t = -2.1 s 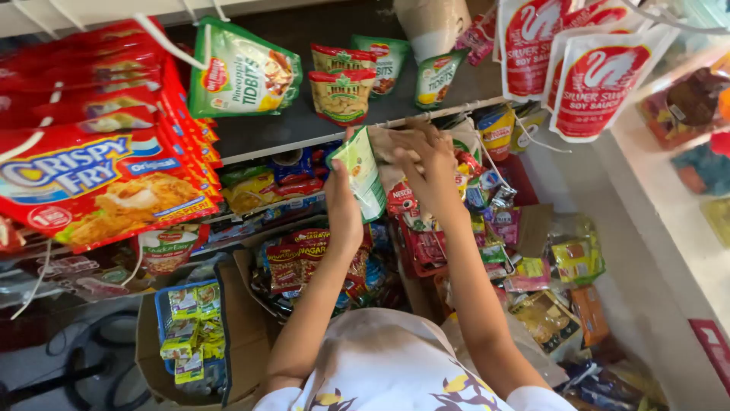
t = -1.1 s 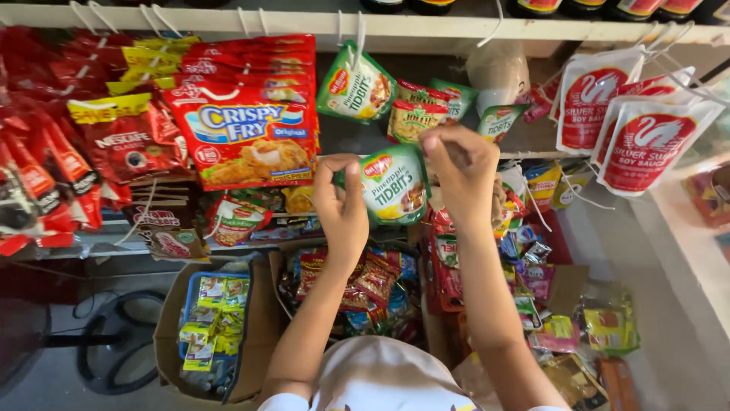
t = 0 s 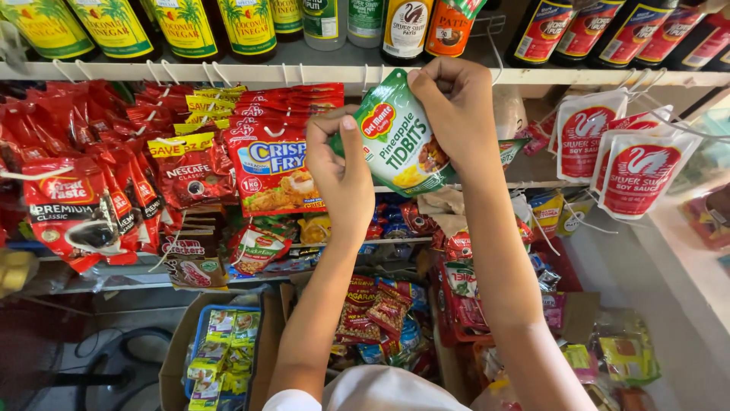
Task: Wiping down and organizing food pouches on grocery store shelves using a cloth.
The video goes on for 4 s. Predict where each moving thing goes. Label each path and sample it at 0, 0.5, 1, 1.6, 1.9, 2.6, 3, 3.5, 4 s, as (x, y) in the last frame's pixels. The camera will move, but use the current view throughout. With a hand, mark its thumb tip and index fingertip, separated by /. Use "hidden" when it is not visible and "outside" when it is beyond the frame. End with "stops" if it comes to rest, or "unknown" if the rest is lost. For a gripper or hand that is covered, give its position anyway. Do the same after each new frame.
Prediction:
green pineapple tidbits pouch: (399, 139) (392, 141) (391, 135) (379, 130) (374, 127) stops
green pineapple tidbits pouch: (510, 153) (510, 153) (510, 153) (510, 153) (510, 153) (494, 154) (493, 153) (497, 166) (444, 202)
beige cloth: (445, 208) (445, 208) (445, 208) (445, 208) (445, 208) (445, 208) (445, 208) (445, 208) (535, 135)
left hand: (351, 121)/(353, 124) (388, 165)/(380, 134) (398, 146)/(372, 108) (391, 156)/(371, 110) (388, 148)/(371, 107) (473, 169)/(472, 145) (475, 163)/(473, 141) (489, 150)/(485, 153) (418, 190)/(418, 211)
right hand: (412, 74)/(414, 92) (399, 105)/(404, 117) (399, 102)/(405, 113) (396, 137)/(384, 116) (394, 139)/(383, 117) (497, 168)/(509, 157) (488, 169)/(507, 149) (501, 178)/(510, 174) (517, 213)/(521, 198)

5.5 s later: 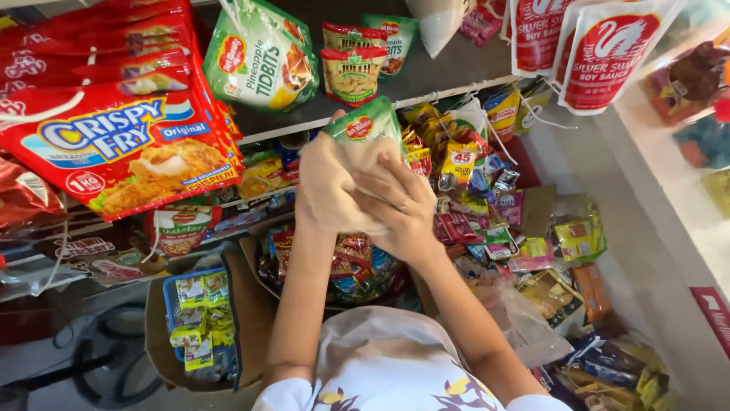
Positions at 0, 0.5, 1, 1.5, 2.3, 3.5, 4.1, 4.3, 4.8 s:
green pineapple tidbits pouch: (365, 139) (350, 155) (357, 176) (365, 193) (373, 224) (331, 183) (338, 188) (338, 193) (348, 201)
beige cloth: (342, 183) (443, 150) (396, 188) (393, 165) (387, 179) (341, 223) (366, 216) (380, 211) (335, 184)
left hand: (316, 138)/(336, 116) (297, 141)/(315, 119) (316, 163)/(330, 154) (337, 175)/(356, 174) (364, 195)/(379, 193) (302, 179)/(353, 191) (327, 175)/(347, 172) (326, 179)/(344, 177) (334, 188)/(360, 171)
right hand: (362, 215)/(353, 192) (453, 180)/(455, 131) (396, 160)/(394, 137) (382, 169)/(403, 134) (378, 177)/(379, 169) (351, 259)/(340, 240) (370, 232)/(364, 209) (390, 221)/(388, 201) (362, 217)/(340, 188)

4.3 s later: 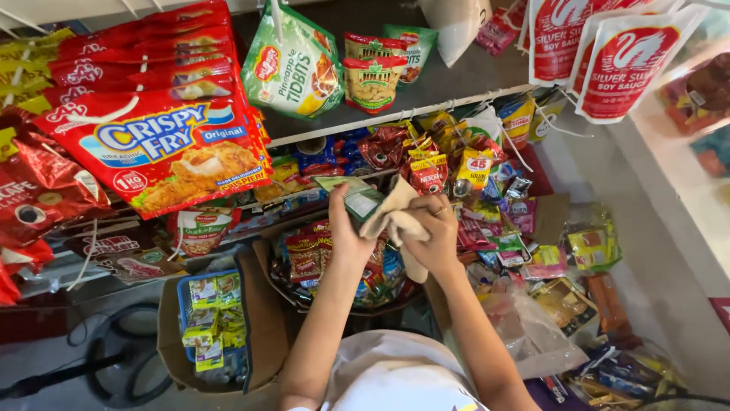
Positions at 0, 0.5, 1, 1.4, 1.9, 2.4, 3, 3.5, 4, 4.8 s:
green pineapple tidbits pouch: (356, 200) (367, 208) (381, 218) (380, 213) (379, 208) (388, 203) (399, 196) (373, 178) (287, 108) (308, 111)
beige cloth: (396, 219) (360, 190) (431, 176) (390, 191) (411, 202) (407, 208) (480, 111) (472, 224) stops
left hand: (342, 187)/(360, 185) (350, 195)/(376, 180) (344, 201)/(400, 187) (395, 208)/(357, 174) (350, 186)/(364, 192) (360, 199)/(366, 179) (363, 175)/(386, 156) (321, 167)/(344, 149) (188, 125)/(230, 105) (267, 179)/(217, 112)
right hand: (405, 230)/(403, 210) (380, 224)/(359, 195) (442, 170)/(438, 153) (379, 224)/(378, 176) (399, 190)/(393, 185) (375, 217)/(368, 177) (469, 113)/(488, 98) (405, 131)/(401, 125) outside outside/(321, 6)

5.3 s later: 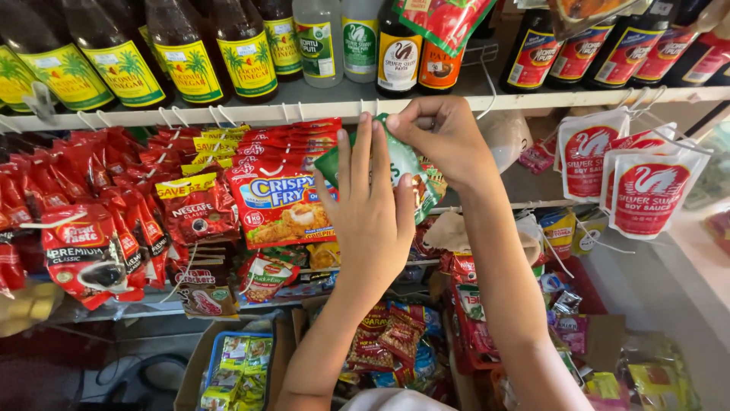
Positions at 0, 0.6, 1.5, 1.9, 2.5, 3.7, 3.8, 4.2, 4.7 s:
green pineapple tidbits pouch: (394, 171) (392, 182) (378, 172) (374, 172) (370, 162) (378, 167) stops
green pineapple tidbits pouch: (461, 163) (461, 163) (461, 163) (461, 163) (461, 163) (461, 163) (462, 162) (486, 158) (437, 222)
left hand: (408, 176)/(375, 124) (388, 188)/(372, 147) (400, 198)/(374, 167) (409, 208)/(381, 173) (388, 201)/(375, 166) (469, 196)/(465, 172) (467, 195)/(465, 171) (471, 193)/(460, 167) (426, 233)/(432, 229)
right hand: (391, 123)/(394, 130) (384, 144)/(386, 143) (389, 152)/(391, 152) (386, 149)/(388, 153) (385, 170)/(378, 154) (479, 173)/(485, 158) (468, 172)/(474, 151) (499, 171)/(503, 168) (483, 216)/(483, 211)

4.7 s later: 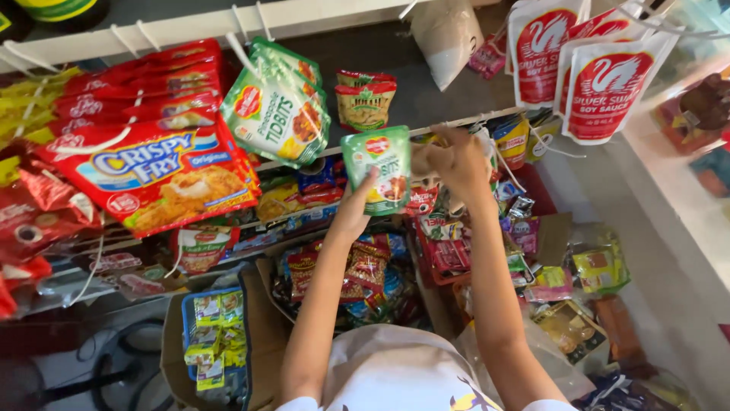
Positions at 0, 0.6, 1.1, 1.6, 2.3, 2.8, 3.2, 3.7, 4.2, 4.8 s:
green pineapple tidbits pouch: (379, 169) (394, 195) (411, 223) (408, 198) (382, 172) (400, 143) (366, 174) (383, 192) (389, 207) (377, 184)
beige cloth: (439, 166) (406, 184) (459, 178) (401, 197) (404, 209) (382, 168) (391, 220) (460, 176) (422, 202) (469, 209)
left hand: (373, 171)/(380, 162) (383, 199)/(401, 183) (379, 206)/(425, 211) (368, 208)/(385, 186) (337, 177)/(401, 170) (364, 184)/(386, 165) (329, 164)/(396, 161) (372, 177)/(384, 167) (378, 191)/(385, 180) (339, 175)/(367, 158)
right hand: (436, 141)/(435, 135) (385, 223)/(381, 192) (480, 165)/(468, 159) (387, 239)/(377, 201) (389, 253)/(385, 233) (377, 206)/(378, 164) (391, 240)/(392, 223) (471, 197)/(473, 166) (421, 162)/(420, 145) (503, 187)/(506, 159)

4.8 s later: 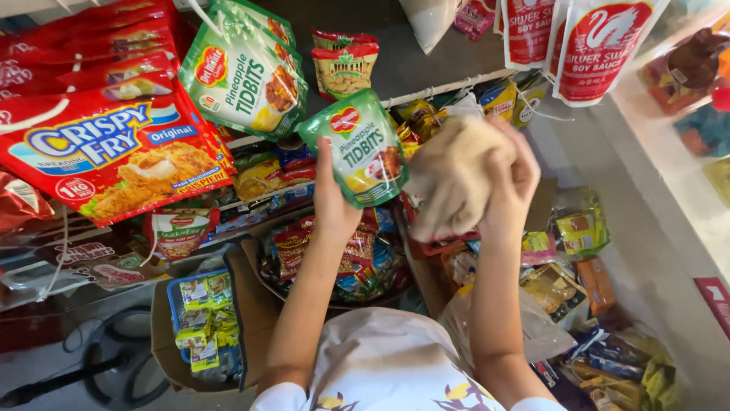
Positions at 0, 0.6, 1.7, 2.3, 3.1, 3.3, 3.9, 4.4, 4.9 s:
green pineapple tidbits pouch: (357, 148) (369, 157) (373, 157) (368, 158) (361, 160) (363, 164) (369, 179) (351, 160) (365, 195)
beige cloth: (456, 174) (405, 167) (413, 175) (393, 148) (388, 171) (368, 150) (427, 162) (394, 210) (387, 149)
left hand: (318, 144)/(348, 125) (335, 153)/(372, 131) (336, 151)/(376, 138) (410, 210)/(389, 147) (338, 149)/(364, 116) (360, 169)/(380, 149) (325, 157)/(354, 119) (293, 138)/(318, 96) (330, 152)/(359, 135)
right hand: (491, 150)/(494, 120) (406, 172)/(398, 141) (424, 188)/(420, 164) (400, 174)/(399, 139) (397, 211)/(394, 169) (363, 186)/(371, 134) (450, 177)/(430, 142) (402, 217)/(399, 189) (378, 168)/(372, 127)

